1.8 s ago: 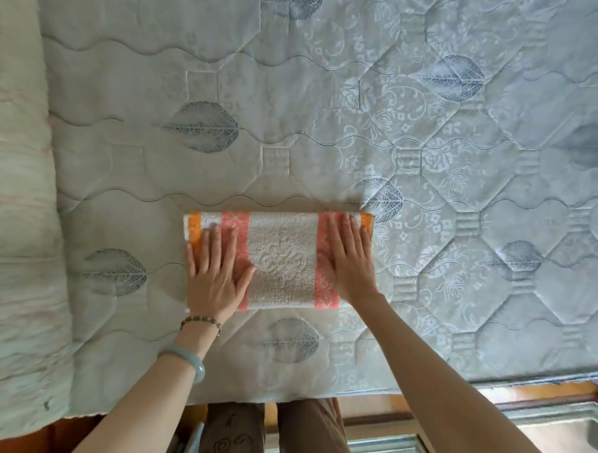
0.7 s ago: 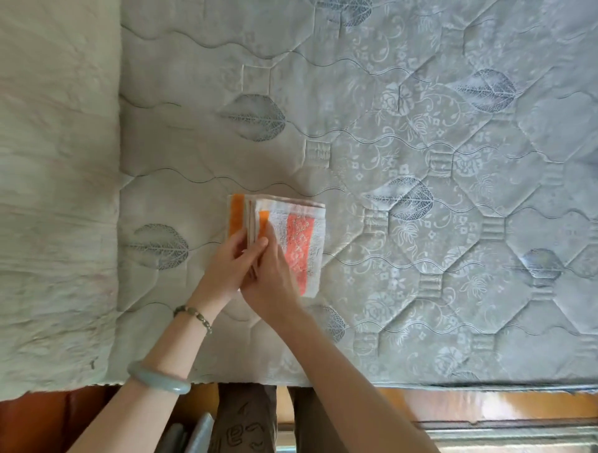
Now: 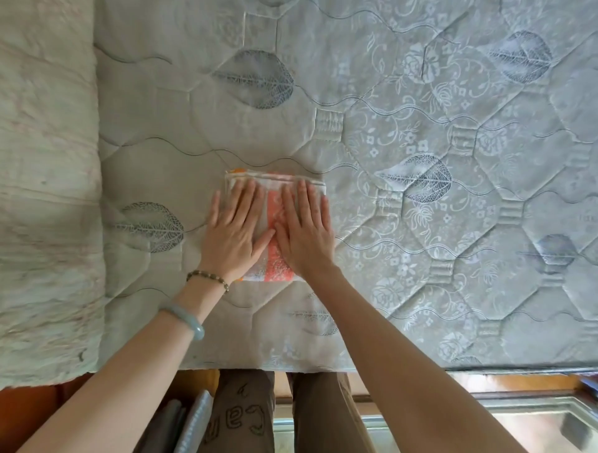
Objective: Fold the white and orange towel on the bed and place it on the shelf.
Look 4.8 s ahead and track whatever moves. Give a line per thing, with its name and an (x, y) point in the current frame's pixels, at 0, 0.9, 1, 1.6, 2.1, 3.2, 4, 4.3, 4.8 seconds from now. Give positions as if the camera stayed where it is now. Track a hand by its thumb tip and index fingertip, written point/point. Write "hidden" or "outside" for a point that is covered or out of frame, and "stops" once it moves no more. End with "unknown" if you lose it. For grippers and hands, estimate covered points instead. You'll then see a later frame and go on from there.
white and orange striped towel: (277, 226) (277, 234) (279, 238) (551, 409) hidden hidden hidden hidden hidden
left hand: (272, 229)/(257, 193) (253, 224)/(248, 222) (256, 225)/(255, 227) (467, 276)/(426, 179) unknown
right hand: (280, 220)/(289, 190) (297, 235)/(302, 231) (297, 237)/(302, 231) (552, 358)/(521, 292) unknown

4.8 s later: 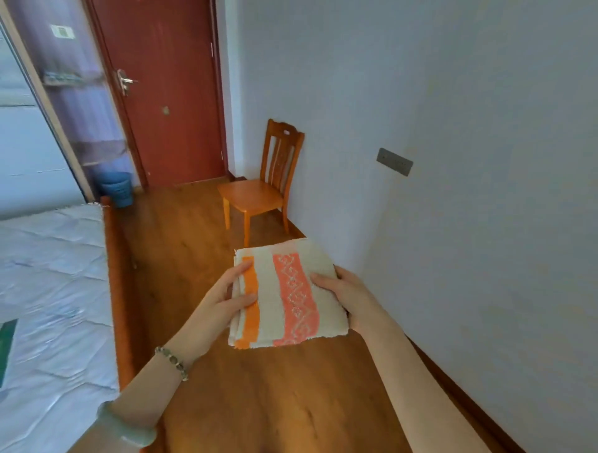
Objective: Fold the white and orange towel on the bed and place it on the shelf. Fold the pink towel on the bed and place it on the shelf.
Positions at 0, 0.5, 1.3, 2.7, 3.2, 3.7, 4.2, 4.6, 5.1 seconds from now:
white and orange striped towel: (288, 294) (238, 196) (189, 128) (138, 87) (114, 72) (87, 58) (70, 64) (71, 60) (75, 52)
left hand: (258, 291)/(255, 261) (223, 182)/(211, 173) (177, 116)/(165, 114) (128, 86)/(121, 81) (107, 72)/(97, 66) (83, 56)/(67, 55) (60, 67)/(55, 69) (79, 61)/(56, 70) (70, 50)/(46, 48)
right hand: (309, 274)/(312, 269) (252, 182)/(253, 183) (197, 120)/(198, 124) (142, 83)/(142, 86) (118, 68)/(117, 69) (87, 58)/(86, 60) (64, 67)/(60, 68) (67, 67)/(55, 69) (68, 54)/(58, 53)

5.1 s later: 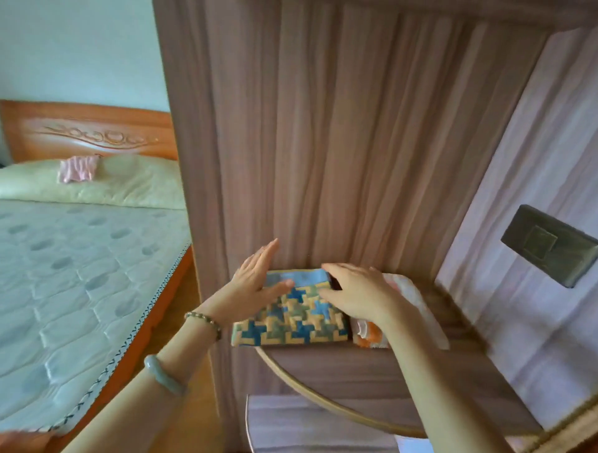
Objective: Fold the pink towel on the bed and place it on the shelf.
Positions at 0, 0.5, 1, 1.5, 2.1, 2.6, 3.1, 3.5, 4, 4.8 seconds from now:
left hand: (294, 281)/(279, 237) outside outside outside outside outside unknown
right hand: (318, 286)/(321, 265) outside outside outside outside outside outside outside outside outside

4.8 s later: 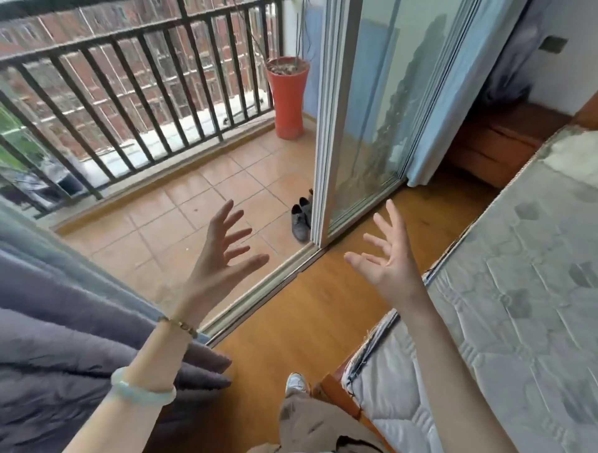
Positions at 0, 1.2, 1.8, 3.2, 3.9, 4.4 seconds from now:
left hand: (269, 258)/(234, 198) (400, 98)/(406, 83) (523, 50)/(518, 42) outside outside outside
right hand: (346, 254)/(386, 200) (429, 119)/(479, 105) (546, 82)/(597, 67) outside outside outside

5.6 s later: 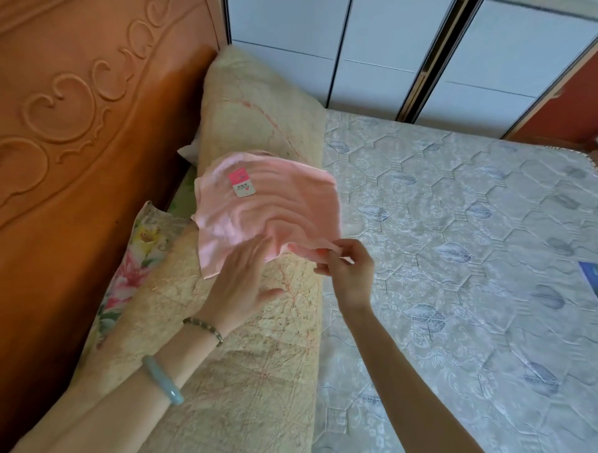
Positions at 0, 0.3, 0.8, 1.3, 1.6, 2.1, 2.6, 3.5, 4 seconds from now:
pink towel: (267, 207) (257, 241) outside outside outside outside outside outside outside
left hand: (284, 293)/(271, 241) (293, 296)/(309, 277) unknown
right hand: (325, 252)/(329, 247) (307, 320)/(313, 300) outside/(530, 406) outside unknown

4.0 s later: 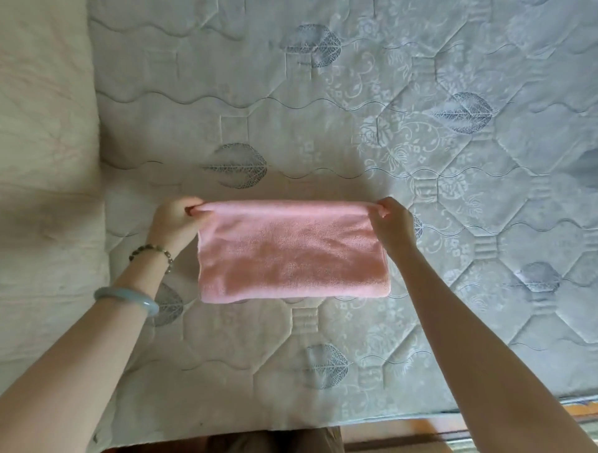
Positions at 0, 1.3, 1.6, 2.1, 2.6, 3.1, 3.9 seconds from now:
pink towel: (292, 250) (292, 251) (292, 255) (329, 251) (341, 244) (346, 248) (342, 249)
left hand: (204, 214)/(196, 225) (225, 250)/(219, 256) (226, 251)/(228, 249) (309, 240)/(296, 236) (385, 242)/(372, 236) (344, 285)/(332, 222) (343, 292)/(322, 222)
right hand: (374, 207)/(370, 209) (275, 244)/(283, 215) (275, 279)/(285, 251) (292, 315)/(292, 278) (358, 284)/(365, 271) (364, 250)/(380, 220) (359, 247)/(381, 217)

